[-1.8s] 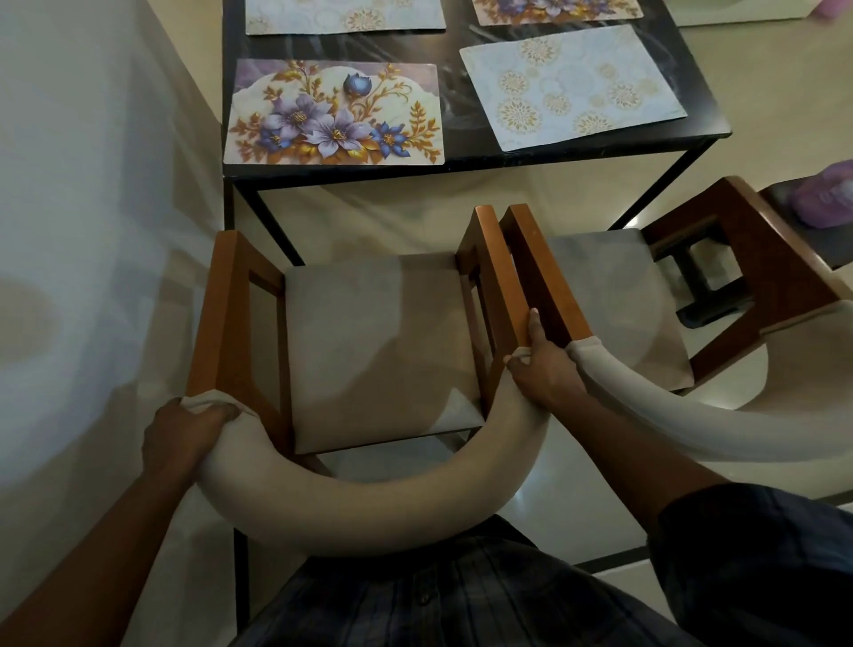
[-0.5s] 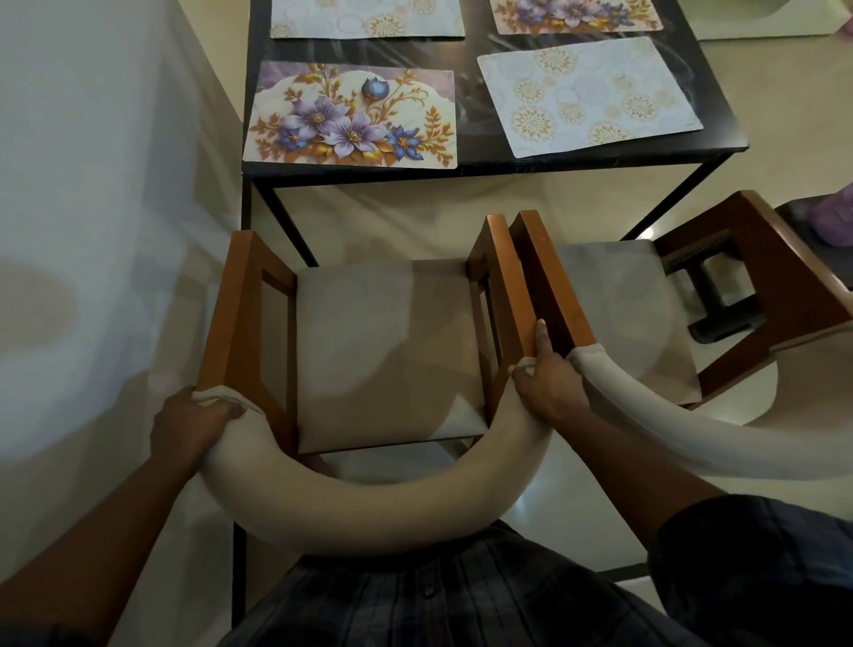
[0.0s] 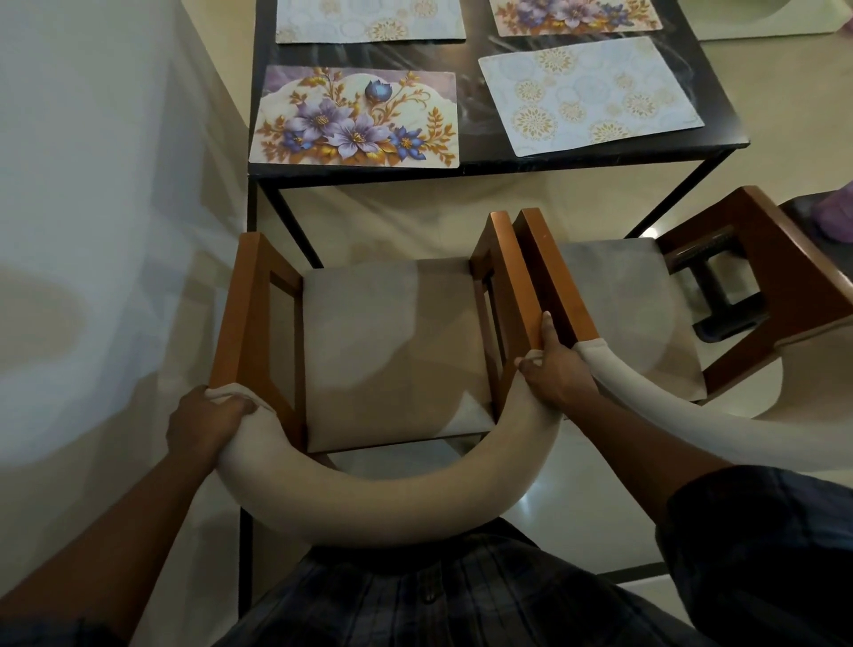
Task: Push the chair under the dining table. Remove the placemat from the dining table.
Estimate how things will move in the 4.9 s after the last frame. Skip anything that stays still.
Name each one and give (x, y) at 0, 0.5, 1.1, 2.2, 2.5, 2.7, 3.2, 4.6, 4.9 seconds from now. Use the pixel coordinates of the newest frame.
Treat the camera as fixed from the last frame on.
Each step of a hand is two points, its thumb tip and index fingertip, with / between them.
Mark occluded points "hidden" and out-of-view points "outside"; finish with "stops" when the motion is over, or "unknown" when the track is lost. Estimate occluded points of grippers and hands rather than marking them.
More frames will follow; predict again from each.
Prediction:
wooden chair with beige upholstery: (393, 367) (392, 362) (395, 361) (314, 352) stops
left hand: (257, 399)/(226, 397) (258, 400)/(227, 396) (259, 399)/(222, 393) (572, 427)/(532, 414) (690, 406)/(659, 376) (730, 384)/(701, 361) outside/(834, 333) outside/(833, 134) (819, 96)/(784, 105)
right hand: (520, 354)/(552, 308) (519, 355)/(552, 309) (522, 357)/(556, 319) (637, 434)/(630, 424) (735, 413)/(723, 381) (774, 402)/(762, 379) outside outside outside/(829, 79)

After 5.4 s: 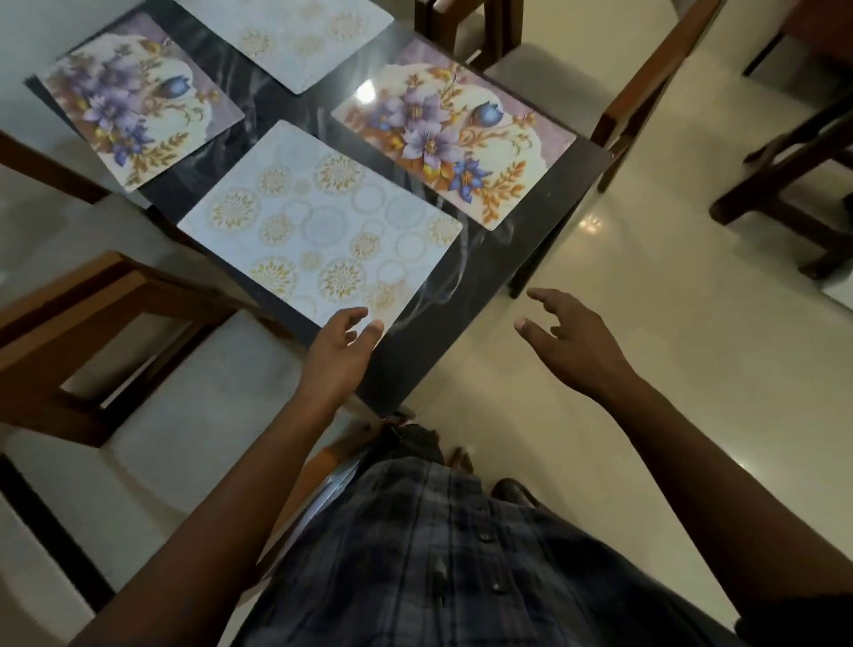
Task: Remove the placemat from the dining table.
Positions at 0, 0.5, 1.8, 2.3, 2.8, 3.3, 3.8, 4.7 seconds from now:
purple floral placemat: (453, 131) (453, 131) (455, 104) (358, 180) (332, 228) (337, 219) stops
left hand: (377, 318)/(369, 306) (422, 217)/(412, 220) (483, 131)/(474, 121) (367, 232)/(355, 224) (341, 289)/(318, 301) (315, 207)/(305, 205) (299, 79)/(295, 84) (275, 72)/(268, 67)
right hand: (519, 319)/(530, 290) (530, 197)/(537, 180) (549, 87)/(547, 93) (460, 148)/(450, 147) (428, 203)/(426, 198) (411, 136)/(414, 137) (400, 16)/(402, 16) (371, 21)/(368, 10)

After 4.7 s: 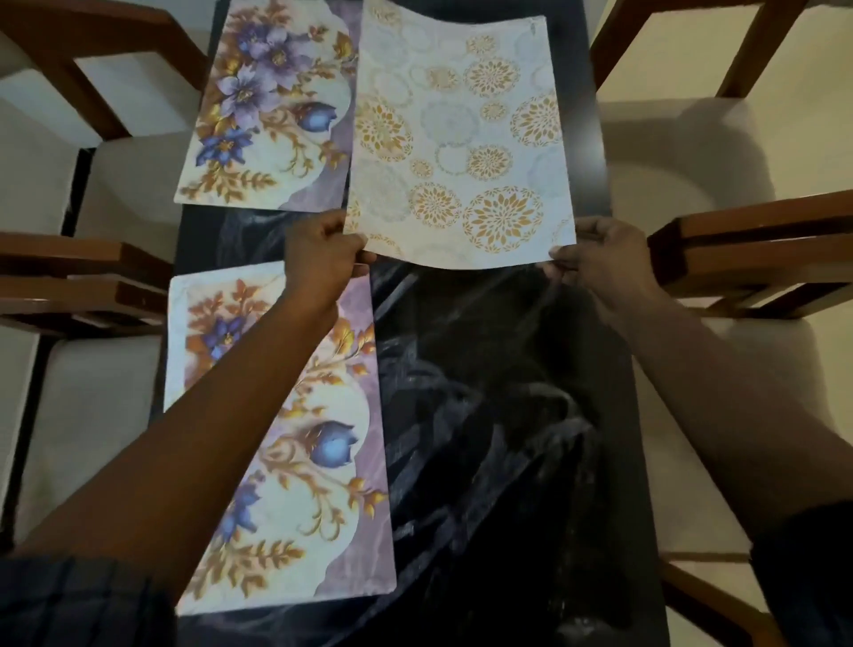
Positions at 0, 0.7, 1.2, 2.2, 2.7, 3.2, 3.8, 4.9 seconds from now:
purple floral placemat: (271, 100) (271, 100) (271, 100) (281, 104) (283, 126) (304, 375) (303, 404) (317, 391)
white placemat with gold circles: (460, 140) (283, 397) (287, 417) (287, 417) (287, 417) (287, 417) hidden hidden
left hand: (356, 239)/(362, 222) (157, 596)/(164, 578) (141, 554)/(131, 547) (170, 176)/(165, 178) (126, 228)/(132, 215) (164, 582)/(165, 560) (147, 623)/(144, 601) (119, 638)/(121, 609)
right hand: (549, 252)/(561, 234) (363, 573)/(372, 563) (375, 521)/(387, 550) (326, 193)/(329, 191) (315, 184)/(318, 182) (370, 489)/(370, 471) (350, 554)/(352, 515) (314, 608)/(340, 556)

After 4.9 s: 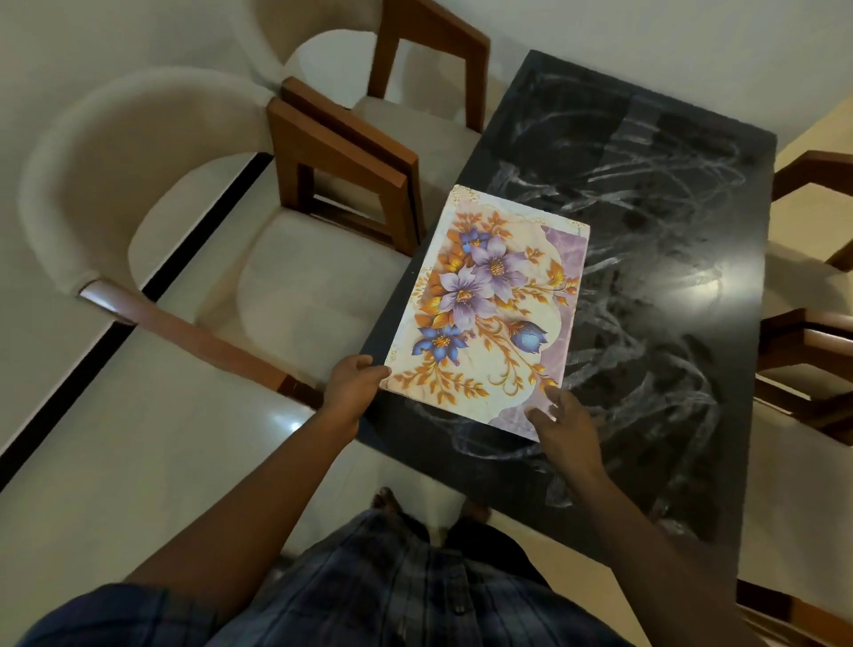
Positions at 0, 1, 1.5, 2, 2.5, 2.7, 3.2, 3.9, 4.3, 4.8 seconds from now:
purple floral placemat: (489, 313) (470, 297) stops
pink plastic basket: hidden outside outside outside outside outside (365, 599) (636, 441) (684, 417) (672, 414)
white spray bottle with black nozzle: hidden outside outside outside outside outside outside (617, 446) (677, 412) (673, 407)
checkered rag: hidden outside outside outside outside outside (404, 583) (655, 456) (700, 433) (690, 428)
left hand: (388, 369)/(373, 361) outside outside outside outside outside outside (567, 430)/(588, 428) (626, 392)/(644, 396) (626, 390)/(637, 389)
right hand: (530, 406)/(544, 390) outside outside outside outside outside (467, 601)/(454, 592) (751, 475)/(736, 463) (795, 450)/(783, 442) (777, 445)/(769, 434)

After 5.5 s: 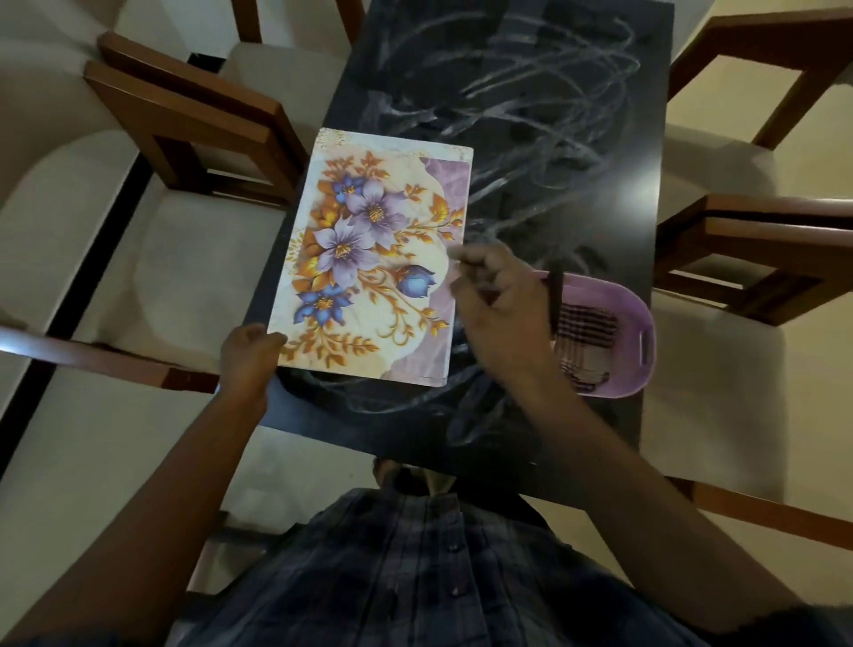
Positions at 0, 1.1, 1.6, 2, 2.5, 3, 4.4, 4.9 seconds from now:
purple floral placemat: (373, 256) (381, 256) (374, 256) (373, 253) (377, 249) (343, 241) outside outside
left hand: (285, 342)/(287, 341) (296, 328)/(285, 326) (283, 332)/(268, 333) (278, 330)/(264, 331) (287, 315)/(289, 291) (234, 333)/(233, 296) outside outside
right hand: (453, 274)/(453, 254) (425, 342)/(432, 349) (435, 340)/(440, 350) (423, 341)/(420, 357) (430, 341)/(445, 332) (412, 338)/(417, 321) outside outside

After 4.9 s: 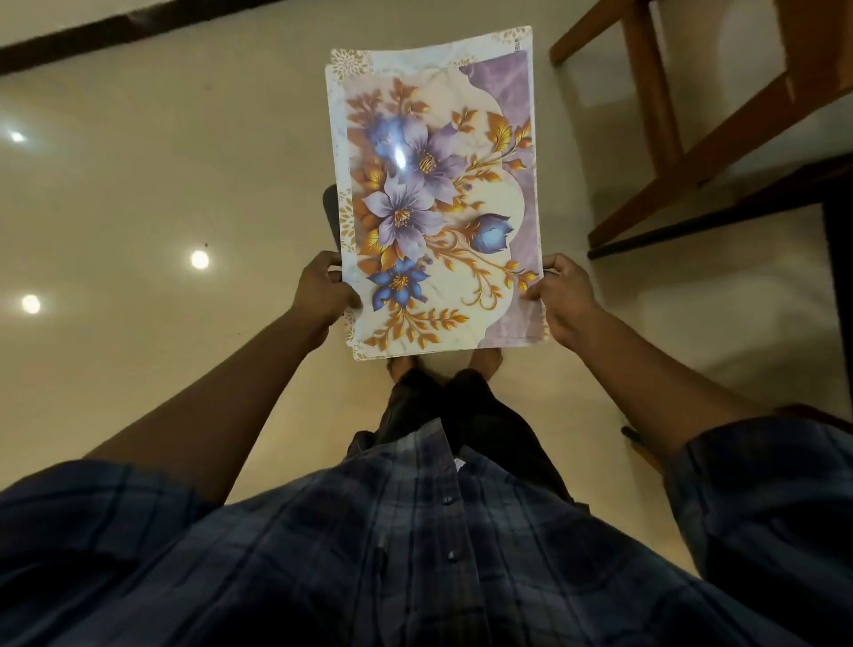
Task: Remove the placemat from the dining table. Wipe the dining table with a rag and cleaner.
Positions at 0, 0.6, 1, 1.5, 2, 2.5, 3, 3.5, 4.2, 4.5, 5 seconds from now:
purple floral placemat: (437, 200) (400, 218) (396, 219) (408, 223) (408, 223) (408, 223) (408, 223) hidden hidden hidden hidden
left hand: (358, 311)/(351, 276) (363, 313)/(346, 291) (363, 292)/(334, 275) (450, 242)/(438, 220) (791, 326)/(794, 287) outside outside outside outside outside outside
right hand: (526, 299)/(527, 276) (484, 280)/(483, 264) (468, 268)/(481, 255) (490, 264)/(504, 237) (822, 390)/(843, 353) outside outside outside outside outside outside

